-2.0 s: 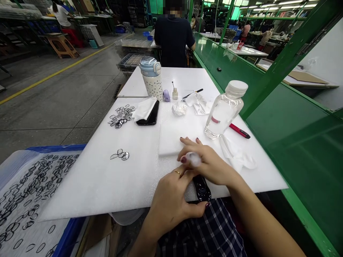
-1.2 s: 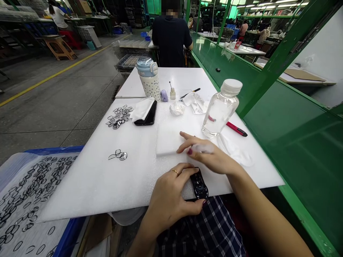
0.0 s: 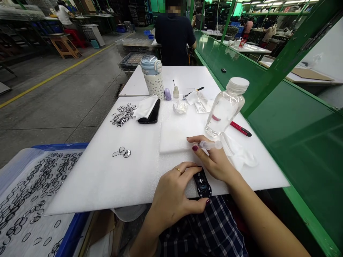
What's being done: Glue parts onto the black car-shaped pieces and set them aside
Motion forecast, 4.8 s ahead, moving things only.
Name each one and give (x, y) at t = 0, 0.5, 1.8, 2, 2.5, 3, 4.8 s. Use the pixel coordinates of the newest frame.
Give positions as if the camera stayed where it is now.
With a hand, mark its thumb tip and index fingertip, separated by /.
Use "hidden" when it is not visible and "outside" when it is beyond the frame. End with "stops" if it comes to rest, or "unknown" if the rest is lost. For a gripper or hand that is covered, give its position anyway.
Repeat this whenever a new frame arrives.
black toy car: (202, 183) (202, 184) (203, 177) (203, 177) (203, 178) (203, 177) (199, 173)
clear glue syringe: (208, 146) (196, 159) (256, 170) (254, 171) (245, 169) (244, 171) (193, 134)
left hand: (205, 200)/(204, 170) (206, 201)/(203, 169) (209, 187)/(204, 167) (209, 187)/(204, 168) (210, 188)/(205, 166) (210, 188)/(205, 167) (128, 156)/(129, 152)
right hand: (194, 147)/(188, 144) (190, 154)/(187, 156) (259, 168)/(254, 187) (261, 162)/(248, 185) (295, 158)/(244, 184) (296, 162)/(245, 185) unknown

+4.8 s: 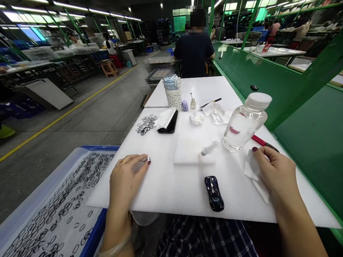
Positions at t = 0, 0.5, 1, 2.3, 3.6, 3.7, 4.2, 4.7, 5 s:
white wiping cloth: hidden (259, 175) (264, 176) (204, 193) (231, 192) (231, 192) (231, 191) (241, 188) (237, 201)
small black-rimmed oval part: (147, 159) (139, 163) (151, 173) (200, 196) hidden hidden hidden hidden hidden
left hand: (148, 162)/(149, 158) (140, 165)/(139, 162) (150, 174)/(151, 172) (206, 199)/(204, 192) (212, 194)/(215, 183) (210, 193)/(213, 180) (210, 191)/(214, 179) (211, 199)/(225, 181) (211, 196)/(214, 184)

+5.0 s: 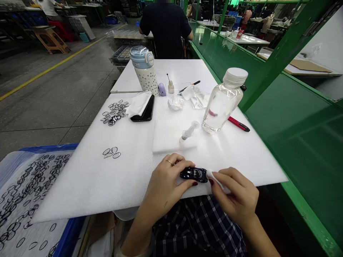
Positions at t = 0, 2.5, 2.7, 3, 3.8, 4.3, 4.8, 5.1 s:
black toy car: (194, 174) (341, 211) (341, 211) (341, 211) (341, 211) hidden hidden hidden
white wiping cloth: (216, 179) (229, 159) stops
left hand: (193, 179)/(195, 168) (189, 173)/(192, 165) (189, 174)/(193, 166) (189, 174)/(193, 166) (188, 174)/(193, 166) (179, 174)/(185, 177) (183, 173)/(182, 180) (184, 174)/(182, 180)

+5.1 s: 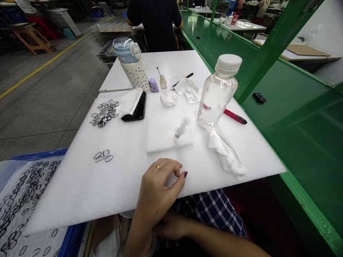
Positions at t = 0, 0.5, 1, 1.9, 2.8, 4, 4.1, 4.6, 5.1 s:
black toy car: (259, 98) (259, 98) (259, 98) (259, 98) (272, 120) (183, 181) (183, 177) (183, 172) (183, 172)
clear glue syringe: (182, 128) (182, 128) (182, 128) (182, 128) (182, 128) (189, 123) (201, 129) (223, 156) (220, 161)
left hand: (180, 173)/(178, 179) (181, 172)/(179, 178) (177, 174)/(182, 177) (181, 174)/(181, 180) (181, 176)/(184, 181) (189, 185)/(188, 165) (188, 181)/(188, 164) (187, 176)/(189, 164) (188, 176)/(189, 164)
right hand: (147, 233)/(139, 223) (147, 234)/(139, 222) (146, 234)/(139, 222) outside/(220, 231) (276, 117)/(286, 116) (180, 129)/(171, 134) (186, 137)/(175, 131) (263, 145)/(224, 178) (266, 156)/(222, 182)

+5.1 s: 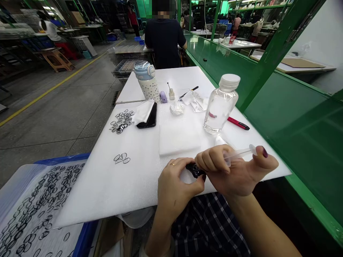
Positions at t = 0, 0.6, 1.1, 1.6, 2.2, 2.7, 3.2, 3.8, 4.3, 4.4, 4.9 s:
clear glue syringe: (228, 157) (231, 158) (239, 120) (186, 124) stops
white wiping cloth: (219, 140) (219, 140) (226, 151) (231, 159) (239, 160) (243, 159) (322, 142) (213, 167) (199, 169) (191, 172) (195, 178)
small black-rimmed oval part: hidden hidden hidden hidden (123, 159) (150, 168) (148, 166) (189, 172) (189, 173) (186, 176) (188, 179)
left hand: (199, 175)/(199, 165) (199, 176)/(199, 163) (198, 179)/(198, 164) (196, 188)/(199, 168) (123, 161)/(127, 160) (149, 167)/(153, 169) (152, 168)/(152, 165) (186, 173)/(187, 166) (193, 175)/(190, 172) stops
right hand: (263, 147)/(231, 173) (264, 147)/(233, 171) (250, 107)/(217, 139) (222, 134)/(227, 141) (233, 138)/(238, 147) (244, 138)/(248, 148) (339, 123)/(338, 139) (206, 170)/(206, 172) (201, 177)/(194, 173) (198, 182)/(191, 177) (201, 187)/(193, 183)

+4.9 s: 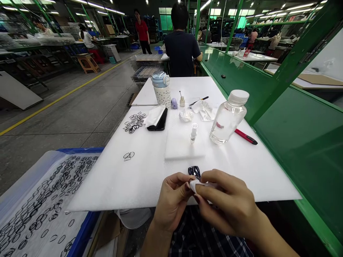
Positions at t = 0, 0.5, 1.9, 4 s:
black toy car: (195, 174) (197, 180) (199, 183) (197, 184)
white wiping cloth: (197, 186) (209, 175) (212, 179) (229, 163)
small black-rimmed oval part: (190, 185) (197, 182) hidden hidden
left hand: (194, 183)/(192, 180) (197, 187)/(200, 182) (202, 191)/(200, 172) (193, 193)/(197, 175)
right hand: (201, 195)/(194, 190) (209, 175)/(205, 178) (216, 182)/(211, 178) unknown

